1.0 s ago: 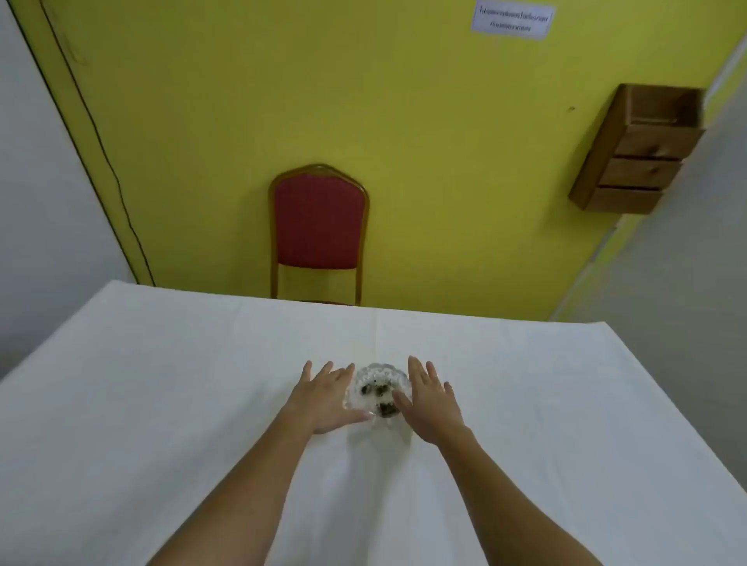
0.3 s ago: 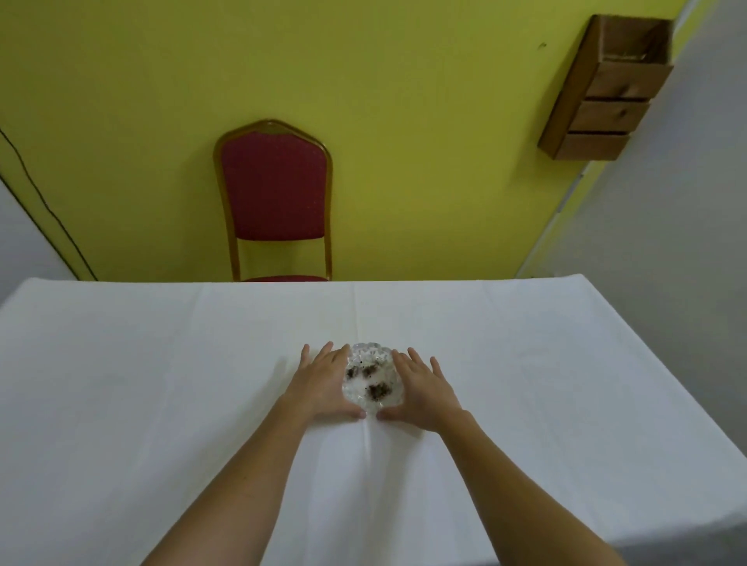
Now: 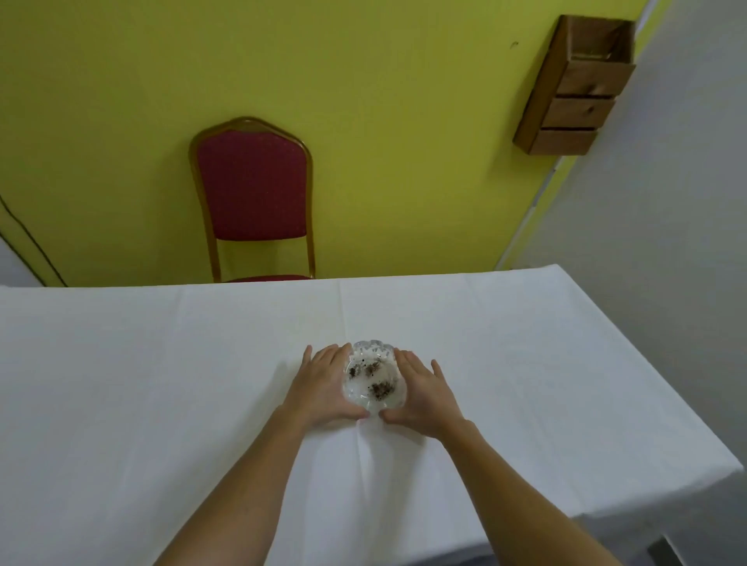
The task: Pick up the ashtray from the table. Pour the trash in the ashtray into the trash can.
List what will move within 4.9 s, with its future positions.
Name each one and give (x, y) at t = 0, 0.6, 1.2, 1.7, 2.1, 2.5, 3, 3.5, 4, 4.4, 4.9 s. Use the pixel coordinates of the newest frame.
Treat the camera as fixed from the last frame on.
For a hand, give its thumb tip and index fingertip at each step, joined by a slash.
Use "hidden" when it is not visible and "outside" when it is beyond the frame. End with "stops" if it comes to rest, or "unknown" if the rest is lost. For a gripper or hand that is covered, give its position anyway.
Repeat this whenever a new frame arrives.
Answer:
clear glass ashtray: (373, 376) (641, 369) outside outside outside outside outside outside outside outside outside
left hand: (372, 411)/(349, 339) (594, 395)/(584, 305) outside outside outside outside outside outside stops
right hand: (378, 411)/(395, 344) (620, 409)/(654, 332) outside outside outside outside outside outside outside outside outside

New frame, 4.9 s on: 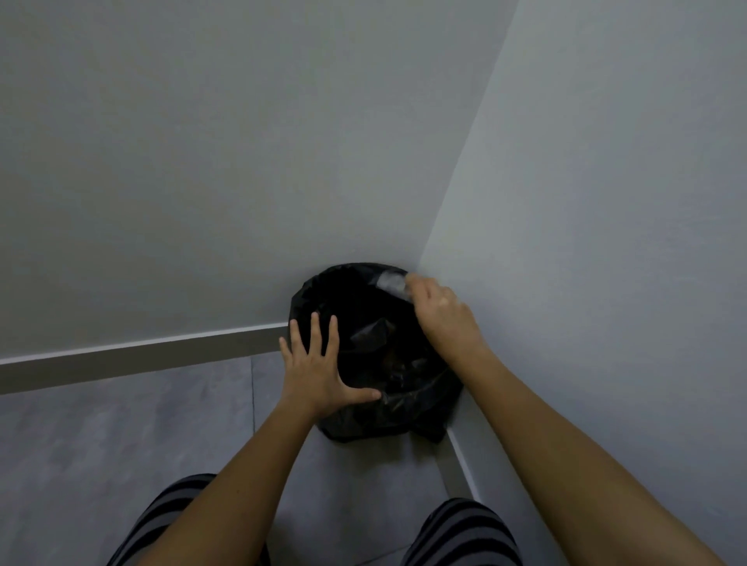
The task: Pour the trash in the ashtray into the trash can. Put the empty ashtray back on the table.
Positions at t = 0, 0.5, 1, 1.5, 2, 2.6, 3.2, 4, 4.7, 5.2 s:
clear glass ashtray: (400, 286) (400, 367) (409, 355) (408, 354) (416, 315) (380, 182) hidden hidden hidden hidden
left hand: (379, 392)/(331, 314) (381, 388)/(332, 314) (379, 385)/(326, 317) (378, 385)/(325, 320) (394, 383)/(348, 300) (400, 235)/(336, 170) unknown
right hand: (421, 309)/(411, 296) (417, 369)/(407, 359) (426, 356)/(417, 347) (429, 344)/(418, 337) (442, 315)/(432, 291) (401, 151)/(400, 136) unknown

